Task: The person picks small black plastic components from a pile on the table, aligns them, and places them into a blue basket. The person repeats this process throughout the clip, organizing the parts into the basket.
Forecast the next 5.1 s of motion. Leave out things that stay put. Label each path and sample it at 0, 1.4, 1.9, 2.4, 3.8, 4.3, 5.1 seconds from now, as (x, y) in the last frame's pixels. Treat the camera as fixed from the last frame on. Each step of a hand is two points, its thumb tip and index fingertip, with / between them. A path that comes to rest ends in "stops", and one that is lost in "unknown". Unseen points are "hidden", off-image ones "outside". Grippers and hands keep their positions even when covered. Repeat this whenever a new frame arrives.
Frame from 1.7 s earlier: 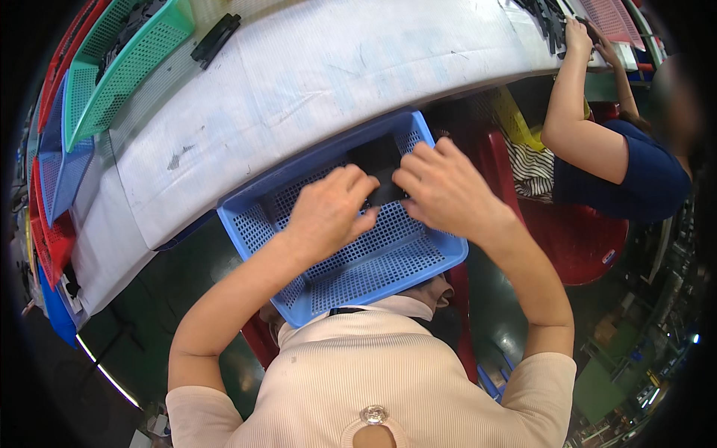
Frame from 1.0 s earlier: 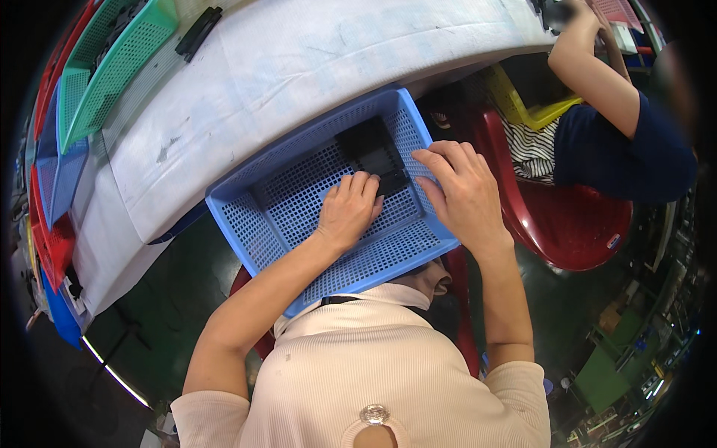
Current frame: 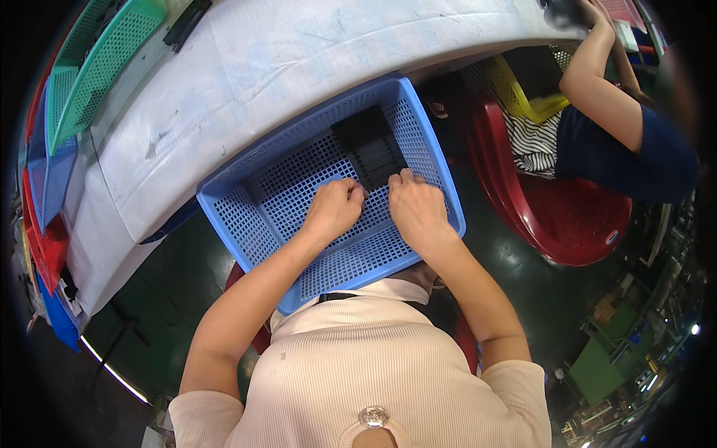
black plastic bar: hidden hidden hidden hidden hidden outside (313, 26)
black plastic bar: hidden hidden hidden hidden outside outside (384, 22)
left hand: (359, 189)/(358, 195) (339, 155)/(335, 159) (377, 130)/(375, 134) outside/(349, 1) outside outside (301, 38)/(299, 23)
right hand: (399, 198)/(400, 187) (405, 198)/(410, 187) (417, 172)/(418, 164) outside outside outside (413, 35)/(412, 12)

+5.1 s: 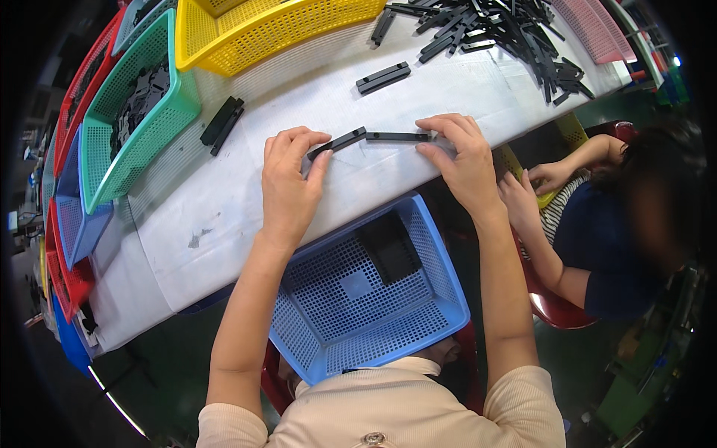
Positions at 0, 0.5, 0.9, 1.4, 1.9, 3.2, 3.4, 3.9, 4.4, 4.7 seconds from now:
black plastic bar: (337, 143) (354, 155) (358, 154) (356, 154) (360, 162) stops
black plastic bar: (398, 137) (375, 125) (364, 136) (364, 136) (373, 155) (374, 159) (374, 157) (371, 158) (373, 156) (366, 156)
black plastic bar: (385, 82) (385, 82) (385, 82) (385, 82) (386, 82) (374, 150) (374, 149) (370, 152) (367, 151) (364, 149)
black plastic bar: (381, 74) (381, 74) (381, 74) (381, 74) (381, 74) (381, 74) (387, 75) (367, 145) (370, 143) (363, 142)
left hand: (327, 156)/(325, 140) (331, 164)/(329, 152) (336, 169)/(334, 157) (338, 168)/(335, 151) (348, 173)/(345, 154) (349, 177)/(345, 146) (354, 177)/(346, 152) (351, 178)/(341, 139) (362, 189)/(320, 144) (360, 188)/(324, 142)
right hand: (423, 148)/(422, 126) (402, 129)/(401, 116) (373, 183)/(375, 146) (390, 162)/(390, 130) (401, 81)/(392, 66) (406, 103)/(395, 89) (405, 72)/(395, 58) (401, 149)/(384, 137) (389, 190)/(414, 140) (382, 192)/(405, 141)

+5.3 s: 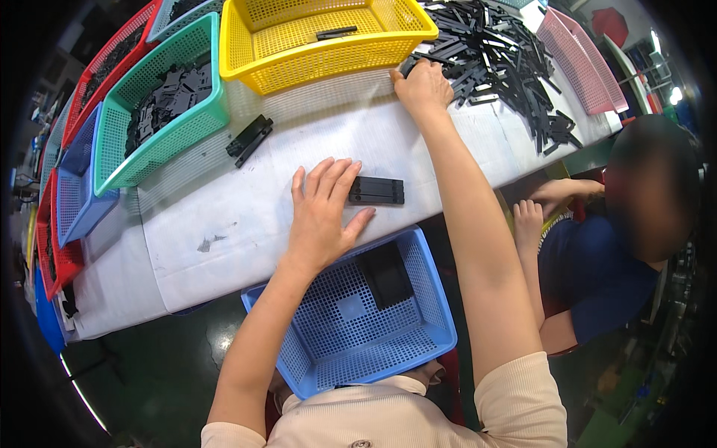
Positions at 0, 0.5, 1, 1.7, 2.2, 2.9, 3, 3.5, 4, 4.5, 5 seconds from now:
black plastic bar: (409, 66) (380, 141) (378, 139) (381, 155) (384, 166) (377, 177) stops
black plastic bar: (404, 64) (387, 136) (386, 134) (391, 131) (391, 131) (392, 129) (392, 126) (376, 170) stops
black plastic bar: hidden hidden hidden hidden hidden hidden hidden (444, 97) (392, 148) (381, 149) (379, 148)
right hand: (395, 73)/(419, 70) (398, 156)/(396, 139) (396, 150)/(393, 136) (398, 159)/(396, 151) (409, 171)/(401, 160) (405, 135)/(405, 128) (405, 133)/(406, 127) (441, 108)/(429, 97) (419, 160)/(421, 150) (409, 161)/(410, 153) (400, 154)/(397, 146)

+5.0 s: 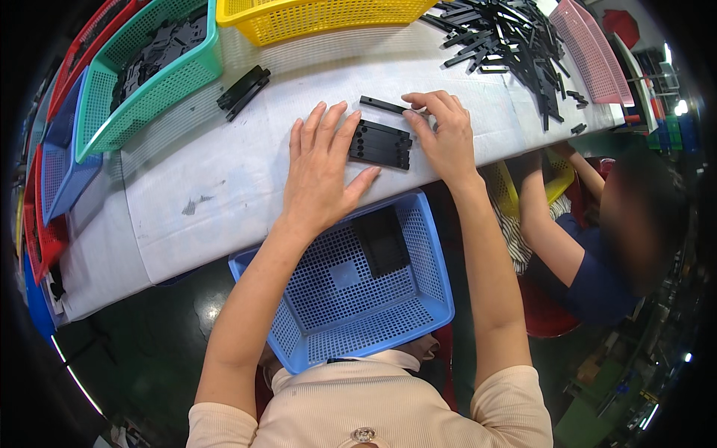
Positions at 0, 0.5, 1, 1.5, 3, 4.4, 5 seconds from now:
black plastic bar: (379, 162) (379, 162) (379, 162) (379, 160) (375, 170) (395, 284) (394, 282)
black plastic bar: (380, 156) (380, 156) (380, 156) (379, 153) (375, 164) (394, 279) (393, 278)
black plastic bar: (381, 149) (381, 149) (381, 149) (379, 146) (376, 157) (394, 274) (392, 273)
black plastic bar: (387, 106) (384, 99) (382, 121) (388, 123) (381, 120) stops
left hand: (370, 171)/(357, 114) (369, 171)/(357, 114) (366, 169)/(353, 110) (367, 160)/(342, 93) (352, 177)/(356, 142) (377, 287)/(378, 269) (364, 284)/(360, 284)
right hand: (408, 115)/(405, 106) (404, 108)/(401, 100) (405, 134)/(401, 119) (394, 172)/(431, 122) (392, 181)/(395, 153) (410, 298)/(413, 295) (398, 301)/(401, 291)

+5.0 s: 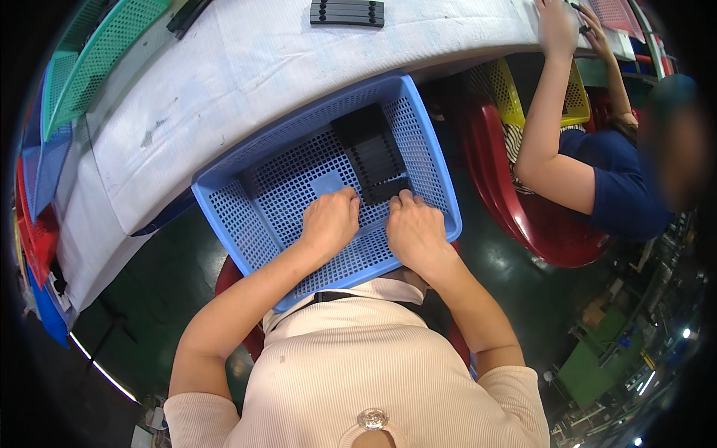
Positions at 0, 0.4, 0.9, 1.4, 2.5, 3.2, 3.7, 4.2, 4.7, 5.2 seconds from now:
black plastic bar: (347, 21) (347, 21) (351, 23) (339, 31) (400, 213) (398, 217) (400, 213) (401, 210) (413, 187) (413, 187)
black plastic bar: (347, 15) (347, 15) (351, 15) (338, 25) (399, 207) (397, 213) (398, 208) (399, 207) (412, 181) (412, 181)
black plastic bar: (347, 9) (347, 9) (351, 10) (336, 18) (397, 203) (395, 209) (396, 205) (397, 203) (411, 175) (411, 175)
black plastic bar: (347, 3) (347, 3) (351, 3) (335, 12) (396, 198) (394, 206) (396, 201) (397, 200) (409, 171) (409, 171)
left hand: (354, 201)/(351, 202) (360, 194)/(356, 196) (307, 64)/(304, 50) (315, 41)/(318, 12) (383, 224)/(379, 194) (364, 213)/(362, 210) (365, 220)/(369, 223) (379, 234)/(401, 210) (407, 206)/(430, 187) (360, 23)/(372, 16)
right hand: (395, 218)/(399, 206) (398, 214)/(401, 200) (362, 27)/outside (348, 38)/(347, 12) (411, 191)/(406, 157) (424, 212)/(423, 206) (443, 196)/(442, 188) (444, 195)/(445, 188) (471, 130)/(469, 121) (533, 1)/(548, 5)

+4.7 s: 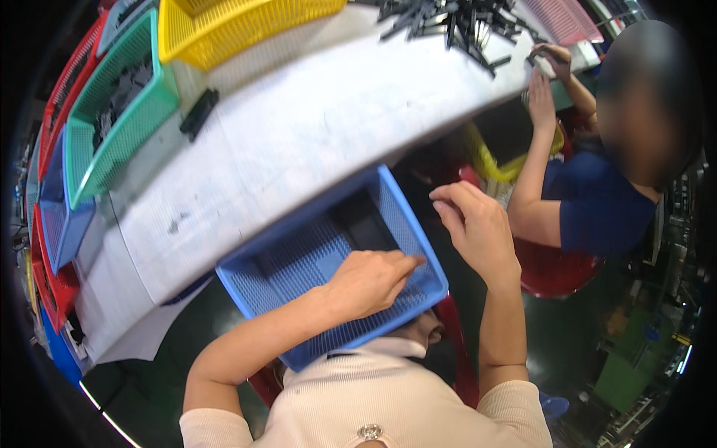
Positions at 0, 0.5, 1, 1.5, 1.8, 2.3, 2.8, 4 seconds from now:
black plastic bar: hidden hidden hidden (395, 94) (392, 90) (364, 87) (352, 90) (352, 90)
black plastic bar: hidden hidden (447, 61) (383, 71) (377, 75) (339, 107) (350, 105) (359, 99)
black plastic bar: hidden hidden (441, 54) (375, 64) (369, 69) (327, 115) (333, 121) (347, 134)
left hand: (397, 274)/(414, 254) (336, 121)/(346, 113) (337, 121)/(347, 114) (319, 98)/(327, 86) (351, 66)/(376, 47) (314, 125)/(315, 97) (304, 137)/(301, 127) (326, 145)/(322, 126)
right hand: (439, 202)/(437, 194) (487, 49)/(502, 48) (433, 56)/(449, 51) (405, 77)/(410, 66) (391, 107)/(402, 93) (383, 94)/(383, 83) (379, 108)/(380, 98) (377, 136)/(376, 122)

